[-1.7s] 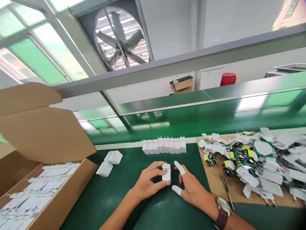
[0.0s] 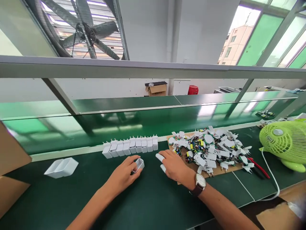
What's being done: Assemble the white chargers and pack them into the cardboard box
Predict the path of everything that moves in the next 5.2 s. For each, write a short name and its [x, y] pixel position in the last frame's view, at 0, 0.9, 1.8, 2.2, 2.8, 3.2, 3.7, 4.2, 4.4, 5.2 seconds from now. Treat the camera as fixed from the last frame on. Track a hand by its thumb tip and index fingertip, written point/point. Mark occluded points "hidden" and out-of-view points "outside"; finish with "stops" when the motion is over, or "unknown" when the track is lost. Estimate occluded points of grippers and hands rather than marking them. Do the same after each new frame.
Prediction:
white charger shell: [138, 165] [139, 169] [140, 169] [139, 172] [140, 168] [141, 169] [141, 169] [142, 170] [142, 170] [145, 169]
circuit board with white plug cap: [176, 149] [152, 173] [151, 164] [155, 157] [149, 162] [149, 163] [149, 163] [148, 162] [148, 163] [138, 167]
left hand: [141, 169]/[135, 174] [143, 177]/[142, 168] [139, 178]/[140, 156] [145, 183]/[139, 155] [142, 172]/[143, 156] [141, 172]/[145, 157] [142, 173]/[145, 158] [143, 174]/[145, 157] [144, 174]/[146, 158] [140, 171]/[138, 153]
right hand: [165, 167]/[158, 161] [155, 182]/[153, 158] [158, 167]/[151, 154] [161, 163]/[154, 150] [157, 168]/[148, 155] [157, 169]/[147, 156] [157, 168]/[147, 156] [156, 167]/[147, 155] [155, 168]/[146, 157] [150, 172]/[143, 165]

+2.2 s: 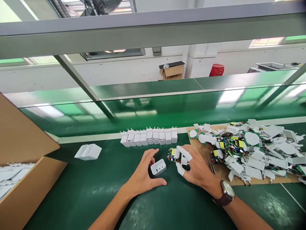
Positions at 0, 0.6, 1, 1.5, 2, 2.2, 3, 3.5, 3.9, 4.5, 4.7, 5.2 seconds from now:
white charger shell: [158, 167] [159, 163] [160, 164] [160, 164] [161, 165] [161, 165] [163, 167] [167, 164] [167, 164] [167, 165] [167, 164] [168, 167]
circuit board with white plug cap: [176, 155] [171, 163] [171, 163] [171, 163] [170, 162] [169, 162] [154, 164] [160, 163] [160, 162] [159, 162] [159, 161] hidden
left hand: [165, 182]/[158, 150] [161, 168]/[162, 152] [160, 168]/[164, 153] [161, 169]/[164, 154] [162, 170]/[164, 153] [163, 170]/[165, 155] [160, 169]/[156, 147] [161, 170]/[154, 148] [156, 160]/[157, 158] [157, 160]/[156, 159] [155, 160]/[155, 156] [166, 174]/[156, 155]
right hand: [182, 162]/[175, 148] [180, 170]/[170, 157] [179, 171]/[168, 157] [179, 170]/[168, 156] [178, 168]/[168, 155] [176, 170]/[167, 157] [170, 171]/[162, 163] [174, 169]/[165, 164] [170, 170]/[164, 166] [170, 172]/[167, 161] [170, 171]/[163, 166] [171, 160]/[164, 164]

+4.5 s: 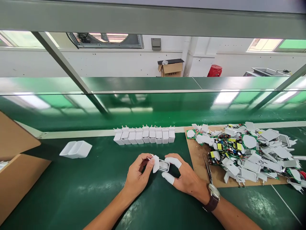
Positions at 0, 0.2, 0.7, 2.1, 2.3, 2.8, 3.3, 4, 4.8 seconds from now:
circuit board with white plug cap: [156, 164] [156, 163] hidden [161, 158] [165, 154] [163, 159] [161, 164] [165, 166] [165, 167]
left hand: [153, 160]/[152, 159] [152, 160]/[151, 156] [163, 176]/[153, 155] [168, 184]/[148, 146] [167, 177]/[150, 147] [164, 177]/[153, 155] [161, 171]/[158, 159] [164, 175]/[166, 166] [166, 177]/[164, 176]
right hand: [166, 173]/[164, 161] [166, 172]/[159, 166] [168, 161]/[160, 164] [171, 167]/[162, 163] [169, 164]/[164, 156] [168, 162]/[160, 162] [164, 174]/[166, 157] [164, 182]/[163, 153] [164, 183]/[163, 153]

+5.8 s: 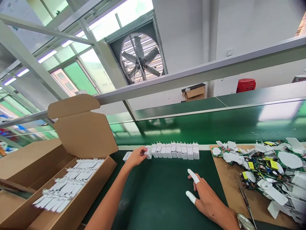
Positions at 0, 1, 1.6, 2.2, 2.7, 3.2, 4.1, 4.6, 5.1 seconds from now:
white charger shell: [142, 161] [170, 167] [183, 179] [183, 179] [181, 177] [179, 176] [181, 182] [178, 177] [179, 178]
circuit board with white plug cap: [217, 151] [217, 151] [216, 147] [203, 192] [196, 187] [194, 185] [193, 166] [187, 176] [187, 177]
left hand: [148, 156]/[147, 153] [173, 171]/[169, 173] [183, 187]/[184, 182] [182, 187]/[184, 180] [181, 183]/[181, 168] [180, 182]/[179, 165] [184, 195]/[184, 175] [182, 179]/[179, 167] [184, 180]/[181, 168]
right hand: [192, 191]/[188, 172] [190, 198]/[185, 180] [216, 154]/[214, 157] [202, 186]/[187, 175] [198, 195]/[193, 177] [204, 193]/[191, 179] [198, 171]/[190, 159] [192, 183]/[184, 167] [194, 185]/[183, 166]

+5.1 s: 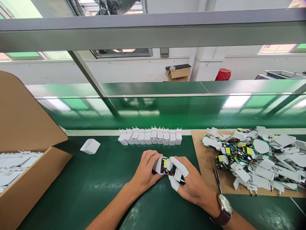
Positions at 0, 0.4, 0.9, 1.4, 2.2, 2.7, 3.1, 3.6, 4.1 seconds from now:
white charger shell: [159, 165] [159, 166] [161, 168] [169, 166] stops
circuit board with white plug cap: [170, 167] [169, 166] [169, 169] [161, 162] [163, 166] [162, 165] [163, 165] [162, 164] [169, 155]
left hand: [165, 168]/[163, 157] [166, 168]/[163, 157] [167, 172]/[166, 158] [162, 167]/[164, 149] [166, 173]/[165, 153] [165, 171]/[164, 159] [164, 171]/[164, 159] [164, 169]/[163, 158] [167, 172]/[164, 156]
right hand: [176, 175]/[168, 157] [177, 175]/[168, 157] [170, 178]/[166, 160] [174, 173]/[165, 162] [175, 170]/[166, 162] [172, 171]/[166, 165] [173, 171]/[166, 164] [173, 171]/[165, 164] [173, 163]/[165, 165]

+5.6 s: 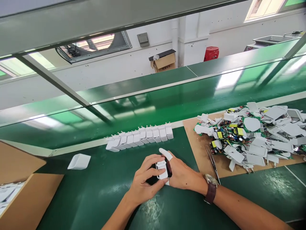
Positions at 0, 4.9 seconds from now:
white charger shell: [162, 170] [125, 139]
circuit board with white plug cap: [161, 166] [122, 133]
left hand: [164, 176]/[164, 174] outside

